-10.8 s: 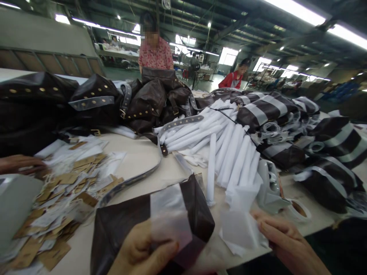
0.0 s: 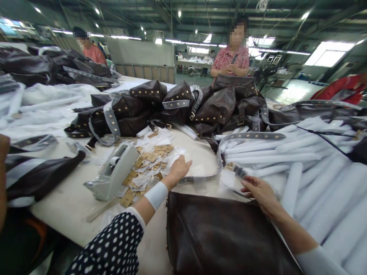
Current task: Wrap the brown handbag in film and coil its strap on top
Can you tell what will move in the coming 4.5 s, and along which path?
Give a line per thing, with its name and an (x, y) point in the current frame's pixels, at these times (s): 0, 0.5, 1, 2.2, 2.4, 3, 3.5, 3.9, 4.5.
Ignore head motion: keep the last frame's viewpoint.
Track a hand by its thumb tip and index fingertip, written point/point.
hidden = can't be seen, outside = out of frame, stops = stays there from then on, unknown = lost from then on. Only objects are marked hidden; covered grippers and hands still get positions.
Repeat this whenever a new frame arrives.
brown leather handbag: (227, 237) (225, 245) (232, 241) (231, 209) (233, 210) (231, 211) (227, 210) (228, 213) (222, 217)
translucent film strip: (179, 159) (201, 182) (201, 182) (236, 253) (239, 258) (203, 268) outside outside outside
left hand: (191, 163)/(188, 161) outside/(210, 251) outside/(202, 252) outside outside/(257, 257) outside/(199, 250) outside outside outside/(177, 264)
right hand: (240, 181)/(242, 179) outside/(254, 260) unknown

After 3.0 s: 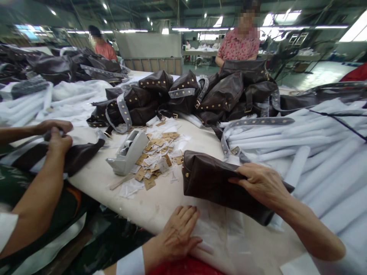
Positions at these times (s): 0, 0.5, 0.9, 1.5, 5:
brown leather handbag: (231, 186) (227, 185) (227, 187) (221, 190) hidden
translucent film strip: (204, 229) (211, 236) (209, 234) (198, 244) hidden
translucent film strip: (236, 229) (236, 229) (236, 229) (236, 229) (232, 158)
left hand: (198, 241)/(200, 214) (210, 250)/(209, 244) (205, 253)/(205, 249) (183, 245)/(182, 224) unknown
right hand: (232, 176)/(239, 180) (226, 182)/(230, 189) (226, 186)/(227, 191) (223, 198)/(218, 193) (233, 156)/(236, 159)

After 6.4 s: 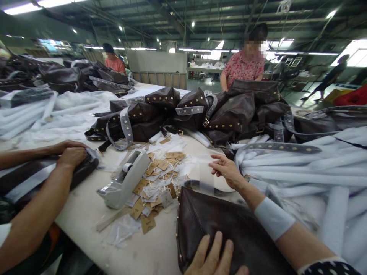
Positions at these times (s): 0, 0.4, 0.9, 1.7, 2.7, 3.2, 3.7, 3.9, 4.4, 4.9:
brown leather handbag: (229, 235) (241, 252) (245, 254) (247, 258) (248, 247) (248, 252) (249, 257) (242, 257) (245, 259) (243, 257)
translucent film strip: (206, 177) hidden hidden hidden hidden hidden hidden outside stops
left hand: (243, 274)/(247, 264) outside/(229, 253) (213, 271)/(224, 261) outside outside unknown
right hand: (210, 163)/(212, 158) outside/(270, 257) outside outside unknown

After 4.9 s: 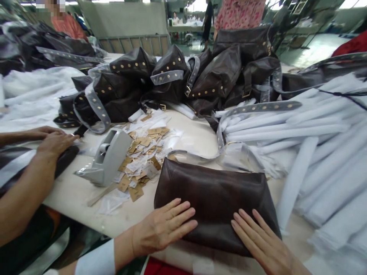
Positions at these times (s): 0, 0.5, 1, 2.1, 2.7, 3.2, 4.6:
brown leather handbag: (215, 205) (210, 196) (216, 199) (212, 194) (211, 194) (203, 191) (210, 191)
left hand: (177, 231)/(194, 226) (177, 219)/(189, 216) (163, 208)/(174, 193) (197, 247)/(212, 211) (219, 240)/(237, 209) (213, 228)/(241, 214) (219, 235)/(233, 214)
right hand: (253, 245)/(230, 227) (240, 234)/(223, 219) (241, 233)/(227, 219) (222, 224)/(206, 206) (222, 223)/(214, 212) (275, 193)/(267, 184) (204, 216)/(201, 221)

